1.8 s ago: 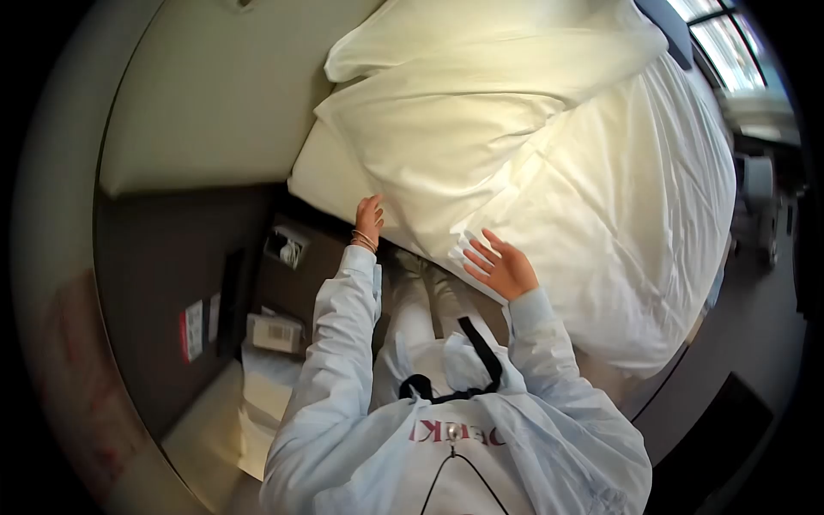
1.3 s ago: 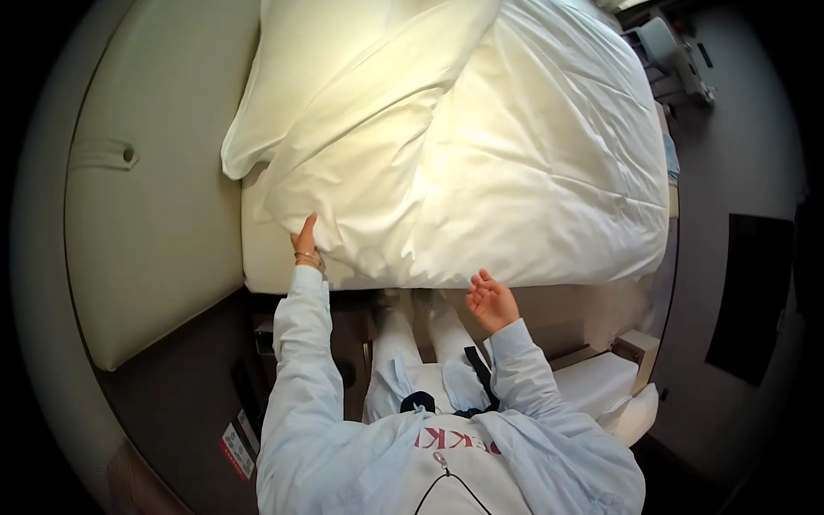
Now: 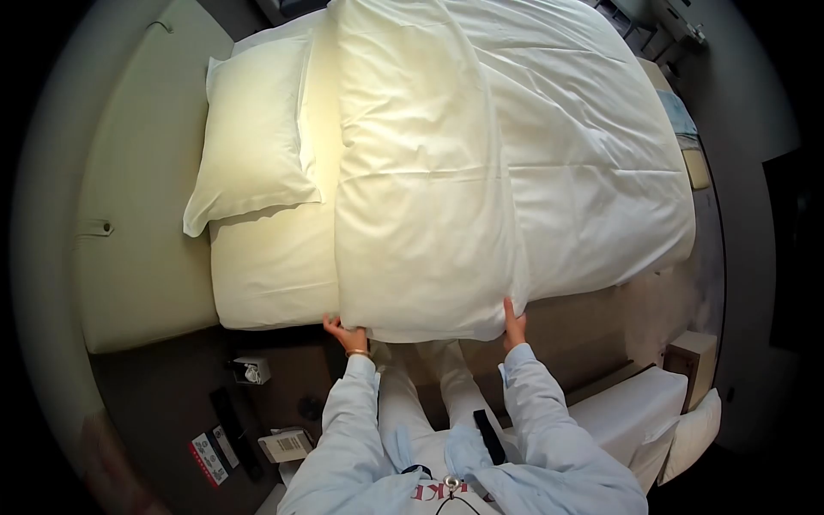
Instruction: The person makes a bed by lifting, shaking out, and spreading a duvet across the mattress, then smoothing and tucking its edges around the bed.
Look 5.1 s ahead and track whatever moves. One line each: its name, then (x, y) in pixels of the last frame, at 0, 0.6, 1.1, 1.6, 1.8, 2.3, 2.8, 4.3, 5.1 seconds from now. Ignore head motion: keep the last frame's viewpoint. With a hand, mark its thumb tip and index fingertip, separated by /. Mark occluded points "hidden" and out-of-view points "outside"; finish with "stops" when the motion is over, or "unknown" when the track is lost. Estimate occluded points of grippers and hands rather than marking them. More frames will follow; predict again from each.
white duvet: (509, 154) (513, 162) (512, 180) (502, 205) (504, 219) (501, 232) (507, 189) (429, 190) (423, 193)
left hand: (361, 318)/(337, 311) (363, 408)/(360, 394) (381, 408)/(378, 394) (386, 404)/(384, 400) (388, 402)/(385, 403) (387, 367)/(369, 365) (396, 290)/(381, 286) (381, 155)/(388, 165) (360, 193)/(355, 205)
right hand: (507, 299)/(512, 298) (523, 343)/(525, 336) (525, 347)/(530, 346) (560, 350)/(565, 353) (548, 346)/(549, 351) (516, 344)/(510, 356) (467, 338)/(458, 341) (422, 350)/(419, 332) (406, 361)/(396, 358)

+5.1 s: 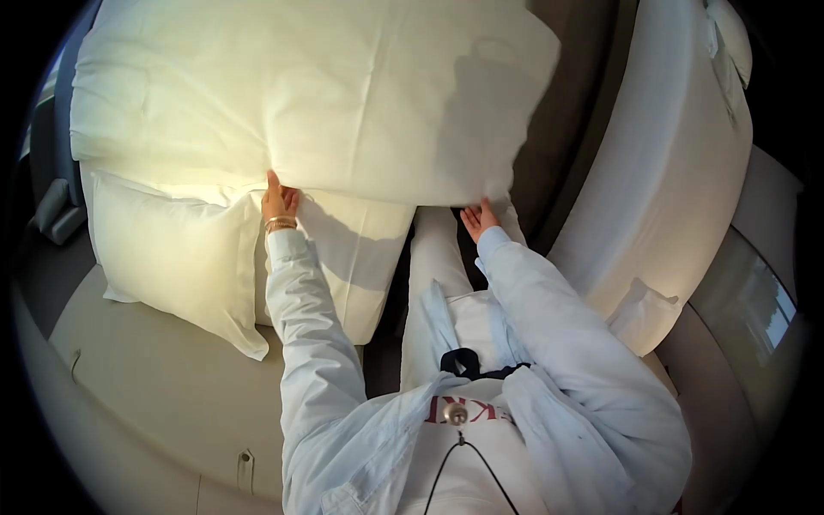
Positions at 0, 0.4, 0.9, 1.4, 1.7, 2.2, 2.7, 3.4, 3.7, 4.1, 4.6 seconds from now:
white duvet: (309, 84) (290, 67) (291, 0) outside outside outside outside hidden hidden hidden hidden
left hand: (270, 171)/(283, 179) (283, 162)/(301, 158) (315, 194)/(303, 218) (513, 3)/(500, 14) (549, 47)/(546, 52) (569, 7)/(566, 7) outside outside outside unknown
right hand: (486, 196)/(476, 202) (474, 136)/(453, 149) (494, 181)/(501, 182) (556, 68)/(548, 71) outside/(509, 5) outside/(535, 3) outside unknown

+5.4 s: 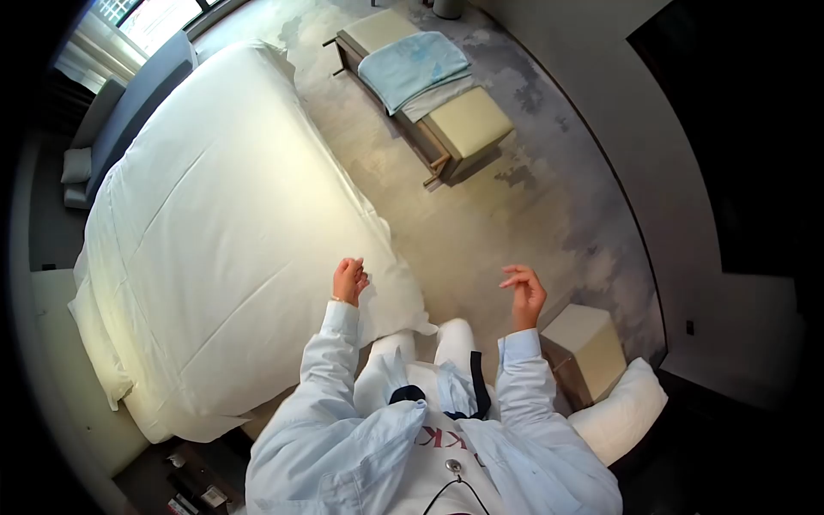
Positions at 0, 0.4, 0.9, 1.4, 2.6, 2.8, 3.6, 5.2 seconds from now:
white duvet: (225, 238) (225, 238) (225, 238) (225, 238) (225, 238) (225, 238) (225, 238) (114, 231)
left hand: (361, 260)/(353, 267) (398, 154)/(383, 166) (299, 122)/(294, 140) (237, 31)/(229, 40) outside (159, 6)/(158, 9) (105, 129)/(108, 132) (101, 161)/(104, 165)
right hand: (520, 278)/(512, 286) (540, 154)/(539, 161) (436, 38)/(437, 40) outside outside outside (102, 94)/(102, 95) (93, 204)/(94, 203)

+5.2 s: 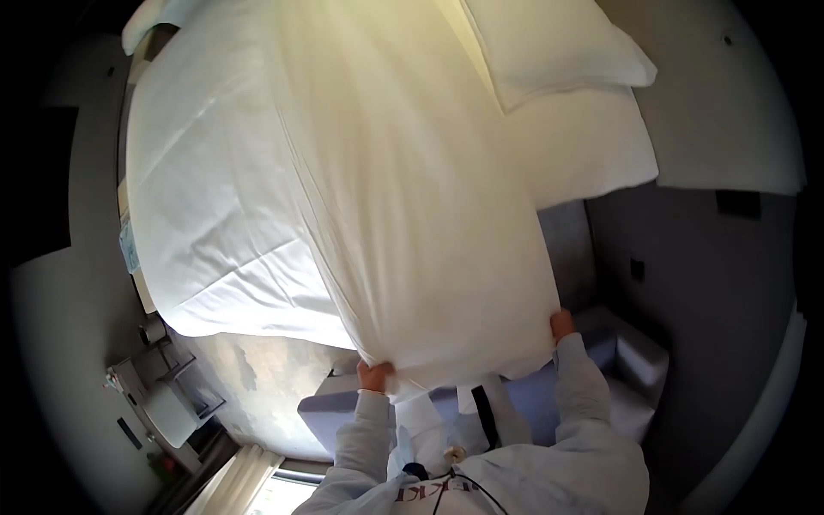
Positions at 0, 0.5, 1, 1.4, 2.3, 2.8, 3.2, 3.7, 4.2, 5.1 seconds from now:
white duvet: (322, 154) (321, 178) (342, 194) (355, 227) (316, 142) (307, 154) (317, 213) (309, 260) (335, 260) (303, 271)
left hand: (388, 372)/(386, 358) (388, 374)/(385, 360) (377, 323)/(359, 309) (394, 315)/(386, 303) (394, 361)/(392, 349) (400, 352)/(398, 352) (356, 341)/(353, 339) (277, 329)/(281, 324) (294, 313)/(305, 307) (265, 386)/(272, 387)
right hand: (548, 322)/(546, 322) (549, 302)/(550, 306) (509, 294)/(496, 294) (516, 257)/(506, 249) (493, 293)/(488, 286) (537, 297)/(527, 292) (473, 322)/(471, 316) (343, 275)/(340, 271) (378, 249)/(373, 245) (403, 355)/(408, 350)

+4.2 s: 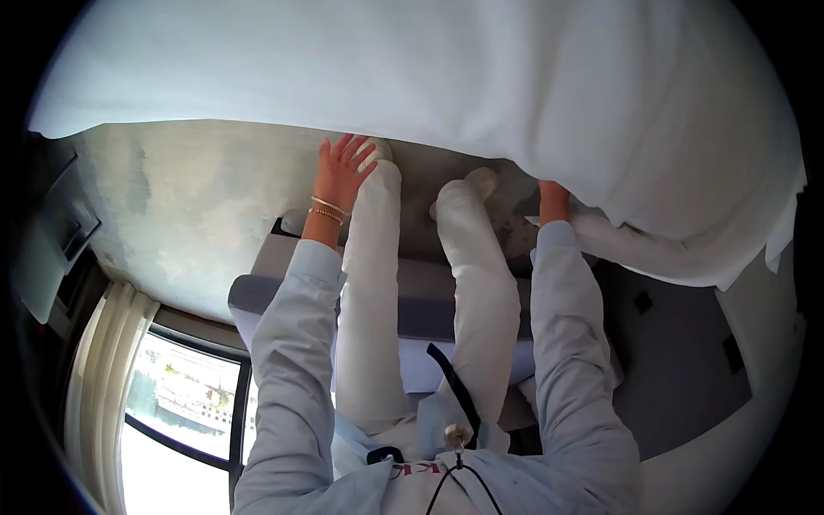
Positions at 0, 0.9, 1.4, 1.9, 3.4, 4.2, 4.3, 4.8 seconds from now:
white duvet: (431, 71) (506, 169) (496, 78) (416, 32) outside outside stops
left hand: (326, 138)/(351, 132) (220, 330)/(235, 331) (230, 316)/(233, 316) (249, 305)/(258, 316) (279, 91)/(279, 85) (423, 155)/(433, 141) (399, 135)/(405, 123) (280, 193)/(290, 180)
right hand: (576, 142)/(570, 129) (537, 325)/(544, 318) (508, 287)/(501, 277) (388, 326)/(384, 295) (527, 146)/(523, 126) (643, 243)/(662, 235) (663, 187)/(693, 169) outside

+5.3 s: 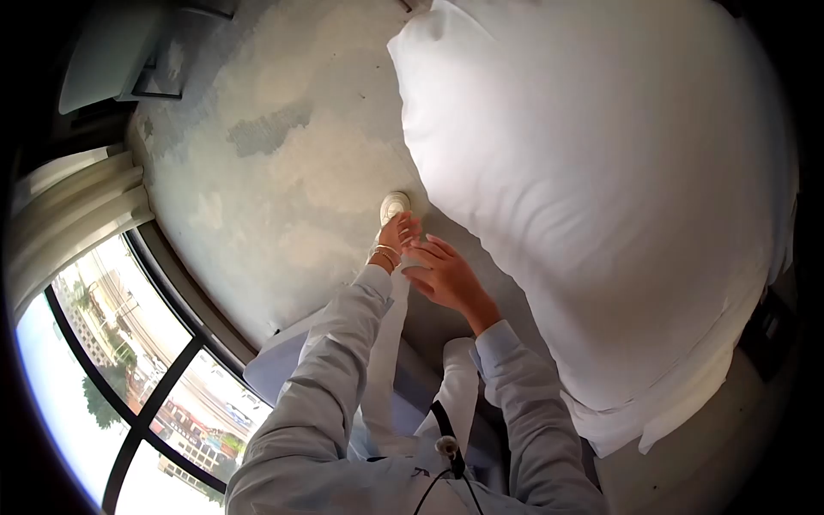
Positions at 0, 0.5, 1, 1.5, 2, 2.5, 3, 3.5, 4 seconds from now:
white duvet: (605, 180) (533, 107) (569, 103) (619, 110) (633, 123) (657, 213) stops
left hand: (403, 214)/(413, 215) (396, 117)/(407, 117) (322, 113)/(329, 117) (354, 97)/(358, 93) (410, 64)/(404, 64) (331, 3)/outside outside unknown
right hand: (429, 269)/(423, 254) (478, 209)/(465, 204) (394, 199)/(390, 195) (347, 96)/(357, 98) (359, 56)/(354, 48) outside outside unknown

